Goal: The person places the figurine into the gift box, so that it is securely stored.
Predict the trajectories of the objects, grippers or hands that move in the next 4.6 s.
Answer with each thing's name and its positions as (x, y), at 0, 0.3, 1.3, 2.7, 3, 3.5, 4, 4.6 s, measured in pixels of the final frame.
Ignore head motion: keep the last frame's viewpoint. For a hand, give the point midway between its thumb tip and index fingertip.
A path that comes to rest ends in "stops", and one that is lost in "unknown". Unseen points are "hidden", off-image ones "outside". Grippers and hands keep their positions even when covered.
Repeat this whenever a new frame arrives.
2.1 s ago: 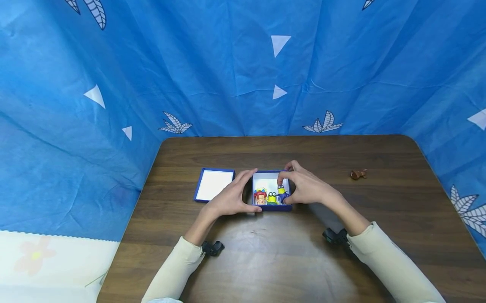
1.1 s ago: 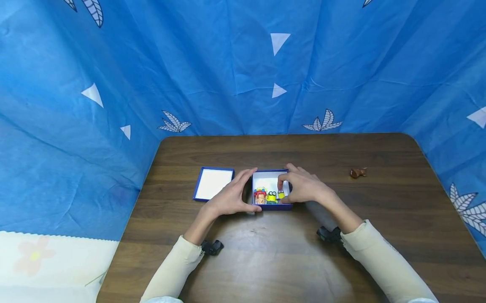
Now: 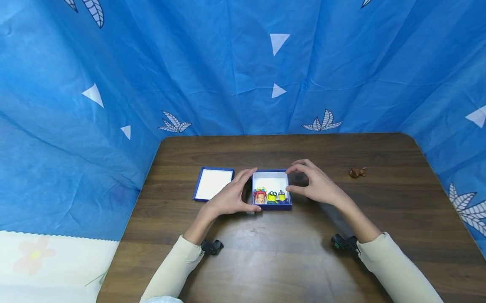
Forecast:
small brown animal figurine: (357, 173) (357, 173) (360, 172) (356, 163) (360, 162) (363, 160) (360, 160) (348, 162)
right hand: (288, 182) (307, 174) (363, 168) (357, 165) (359, 164) (362, 161) (362, 162) (349, 164)

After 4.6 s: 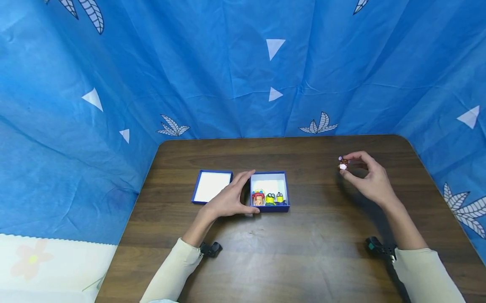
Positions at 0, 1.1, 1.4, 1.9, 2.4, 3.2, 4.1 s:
small brown animal figurine: (343, 163) (302, 172) (291, 173) (276, 178) (269, 183) (272, 185) hidden
left hand: (257, 192) (257, 192) (257, 192) (257, 191) (257, 191) (257, 192) (214, 185)
right hand: (345, 166) (302, 174) (291, 174) (276, 181) (269, 185) (270, 186) (231, 184)

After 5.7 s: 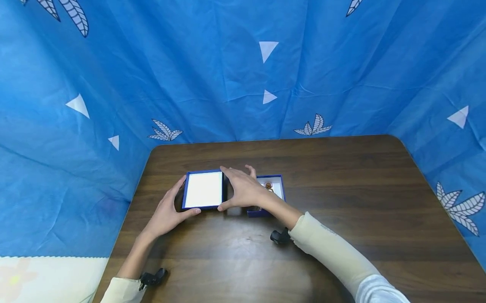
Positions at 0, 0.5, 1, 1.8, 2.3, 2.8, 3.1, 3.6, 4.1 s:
blue gift box lid with white lining: (204, 189) (214, 183) (229, 181) (258, 182) (267, 179) (272, 183) stops
left hand: (190, 193) (199, 189) (214, 187) (239, 189) (248, 186) (246, 184) stops
right hand: (218, 188) (230, 180) (249, 178) (278, 180) (290, 179) (294, 182) stops

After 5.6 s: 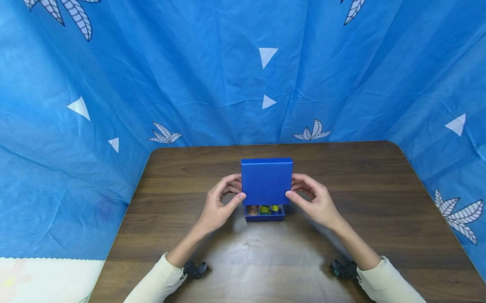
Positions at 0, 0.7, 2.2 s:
blue gift box lid with white lining: (267, 182) (266, 182) (264, 195)
left hand: (242, 187) (241, 183) (247, 200)
right hand: (288, 188) (290, 181) (277, 197)

